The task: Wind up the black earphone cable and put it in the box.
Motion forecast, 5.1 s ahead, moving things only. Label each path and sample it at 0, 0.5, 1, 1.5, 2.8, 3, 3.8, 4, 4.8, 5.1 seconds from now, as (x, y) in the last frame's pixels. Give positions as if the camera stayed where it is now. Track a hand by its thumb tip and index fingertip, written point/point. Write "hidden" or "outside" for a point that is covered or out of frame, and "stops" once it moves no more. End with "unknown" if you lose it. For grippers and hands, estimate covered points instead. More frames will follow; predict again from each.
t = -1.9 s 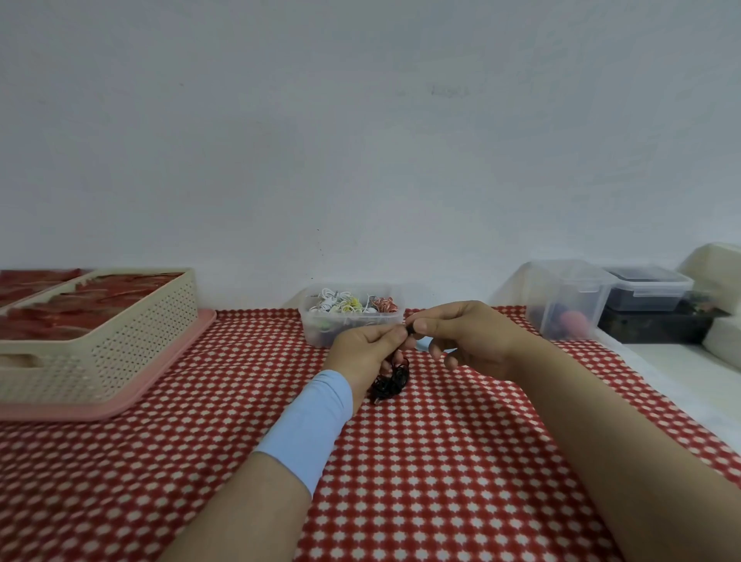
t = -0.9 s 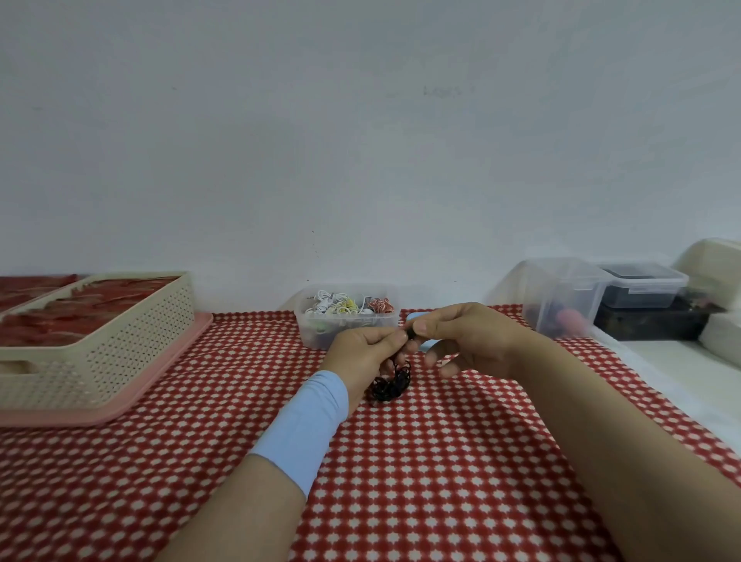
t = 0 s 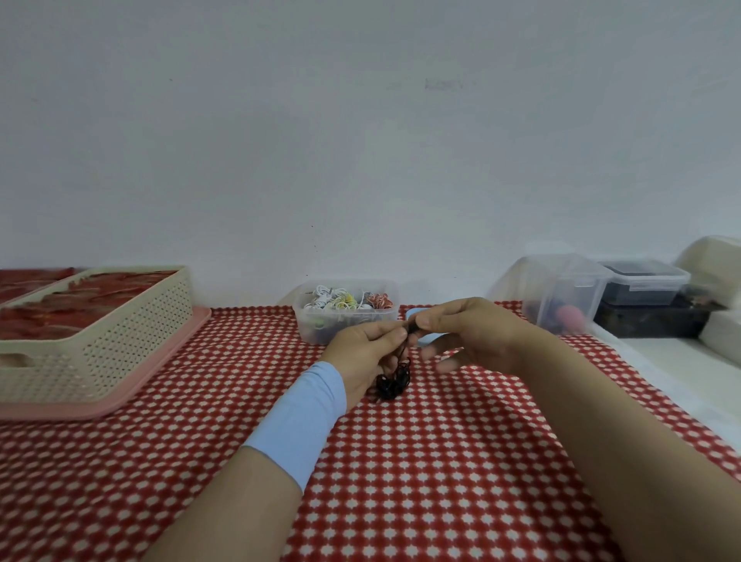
left hand: (403, 333)/(415, 328) (395, 324)/(408, 324) (401, 336)/(412, 346) (394, 336)/(401, 330) (397, 332)/(406, 327) (398, 333)/(410, 330) (396, 331)/(409, 329) (391, 332)/(404, 334) (386, 319)/(393, 309) (383, 316)/(394, 308)
right hand: (417, 325)/(407, 329) (410, 321)/(402, 327) (408, 332)/(405, 338) (408, 330)/(404, 336) (409, 333)/(398, 336) (409, 331)/(399, 337) (405, 326)/(404, 327) (403, 326)/(396, 331) (398, 317)/(394, 319) (392, 315)/(388, 325)

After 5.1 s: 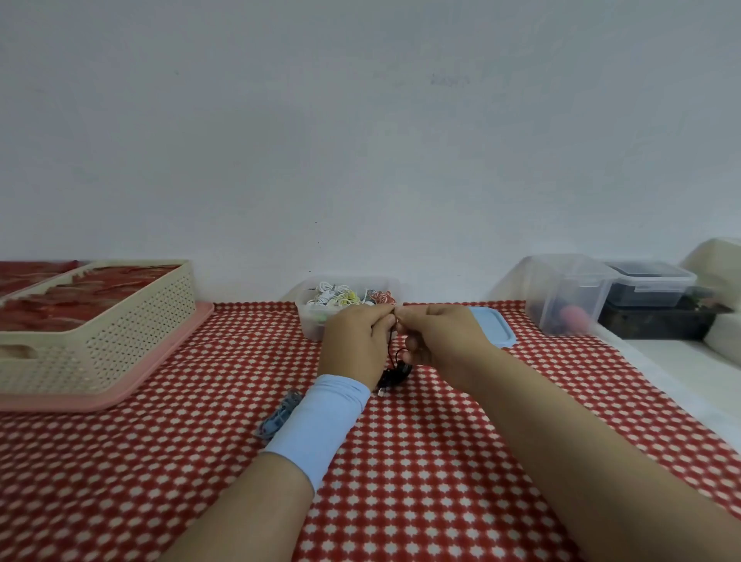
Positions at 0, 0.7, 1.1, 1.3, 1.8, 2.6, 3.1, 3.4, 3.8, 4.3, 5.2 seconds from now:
left hand: (386, 314)/(397, 305) (391, 319)/(399, 305) (392, 322)/(401, 310) (393, 326)/(402, 314) (398, 331)/(407, 321) (397, 328)/(407, 314) (400, 329)/(414, 320) (390, 328)/(404, 329) (387, 323)/(393, 317) stops
right hand: (395, 312)/(391, 323) (407, 321)/(403, 331) (412, 320)/(410, 322) (414, 325)/(409, 324) (412, 333)/(403, 333) (407, 328)/(402, 327) (408, 332)/(406, 336) (402, 328)/(405, 336) (398, 315)/(394, 329) (402, 320)/(401, 321) (403, 328)/(398, 324)

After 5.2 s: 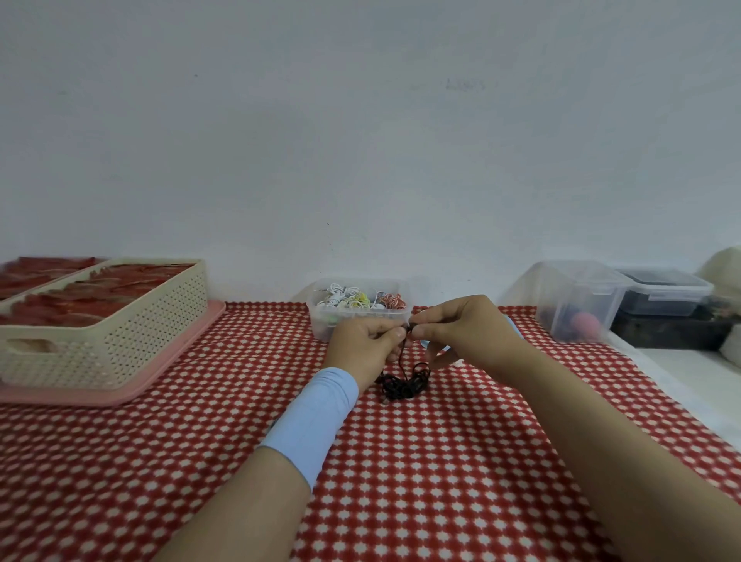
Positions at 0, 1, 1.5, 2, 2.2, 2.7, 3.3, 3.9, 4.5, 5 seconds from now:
left hand: (398, 329)/(406, 324) (408, 336)/(419, 330) (408, 338)/(420, 335) (410, 349)/(421, 343) (412, 352)/(422, 349) (407, 346)/(417, 341) (406, 340)/(414, 342) (406, 339)/(413, 340) (408, 343)/(411, 330) (413, 342)/(412, 336)
right hand: (415, 332)/(409, 327) (421, 340)/(412, 339) (422, 343)/(410, 340) (423, 352)/(416, 351) (425, 357)/(419, 355) (422, 346)/(419, 343) (416, 339)/(409, 336) (412, 341)/(408, 336) (417, 337)/(414, 338) (419, 339)/(413, 335)

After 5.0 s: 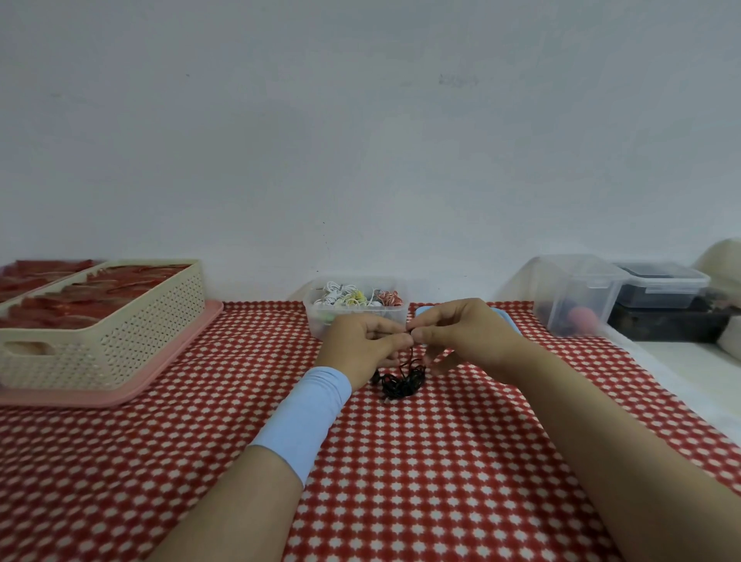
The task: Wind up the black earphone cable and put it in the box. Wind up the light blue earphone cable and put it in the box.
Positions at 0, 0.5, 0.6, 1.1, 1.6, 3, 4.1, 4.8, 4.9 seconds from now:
black earphones: (402, 381) (403, 381) (404, 384) (404, 384) (405, 384) (349, 266) (364, 283) stops
light blue earphones: hidden hidden hidden hidden hidden (295, 423) (299, 391) (383, 368) (377, 366)
left hand: (408, 339)/(408, 333) (403, 330)/(411, 336) (406, 331)/(413, 339) (409, 336)/(415, 340) (406, 338)/(410, 339) (331, 268)/(330, 270) (311, 378)/(316, 369) (378, 341)/(365, 353) (365, 334)/(358, 339)
right hand: (414, 336)/(408, 332) (417, 330)/(406, 322) (416, 337)/(407, 330) (419, 332)/(404, 329) (413, 332)/(402, 329) (358, 262)/(363, 261) (347, 365)/(335, 365) (449, 367)/(442, 357) (447, 365)/(442, 354)

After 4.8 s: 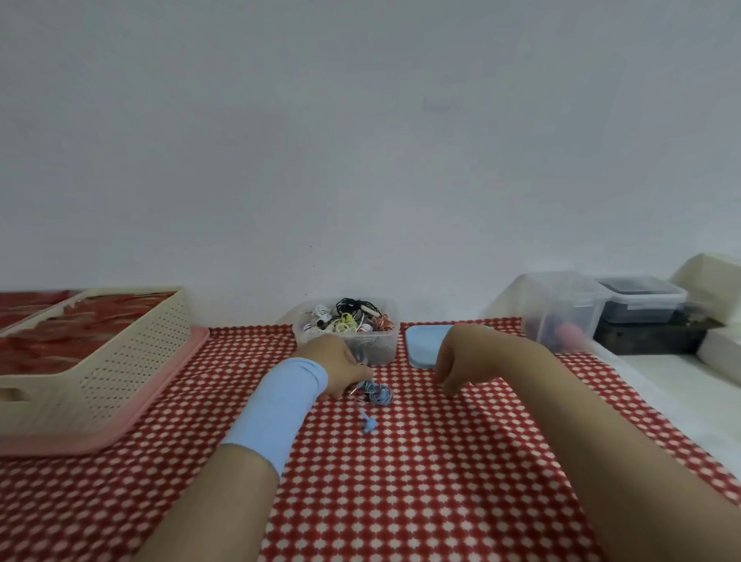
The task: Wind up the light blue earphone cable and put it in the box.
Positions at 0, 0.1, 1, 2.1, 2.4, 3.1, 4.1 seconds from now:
light blue earphones: (375, 396) (370, 395) (363, 407) (373, 388) (376, 386) (378, 390) (378, 396)
small white ear tip: hidden hidden hidden (381, 356) (382, 356) (383, 366) (383, 374)
left hand: (369, 369)/(356, 380) (357, 362)/(349, 367) (360, 400)/(370, 385) (379, 363)/(379, 355) (377, 365)/(383, 353) (378, 371)/(383, 363) (378, 379)/(385, 372)
right hand: (441, 391)/(434, 381) (439, 388)/(434, 377) (385, 385)/(380, 387) (384, 358)/(374, 360) (385, 359)/(372, 358) (385, 369)/(377, 369) (387, 375)/(381, 371)

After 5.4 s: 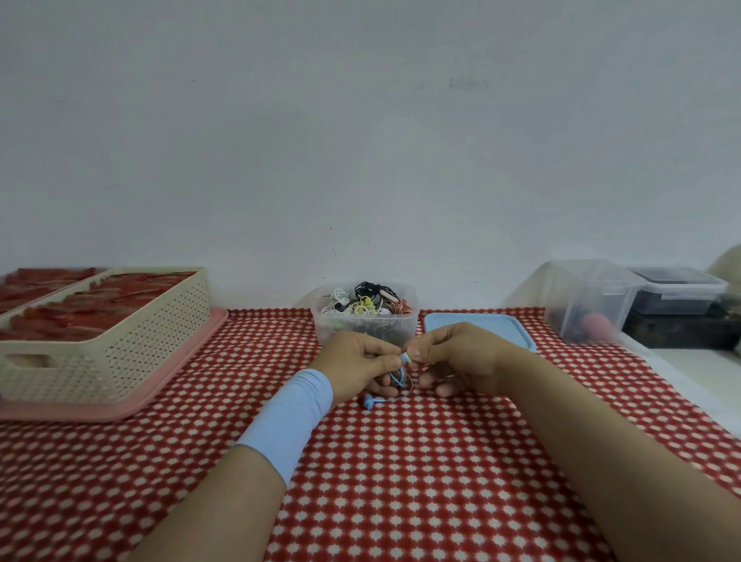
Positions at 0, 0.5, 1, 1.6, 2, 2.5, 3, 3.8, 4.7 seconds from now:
small white ear tip: (406, 358) (402, 347) (404, 356) (406, 356) (403, 347) (408, 351) (406, 341) (406, 344) (413, 357)
right hand: (408, 354)/(402, 357) (406, 343)/(398, 344) (408, 352)/(399, 355) (407, 354)/(404, 353) (405, 346)/(401, 344) (410, 350)/(404, 352) (410, 337)/(405, 337) (412, 345)/(407, 341) (415, 359)/(405, 361)

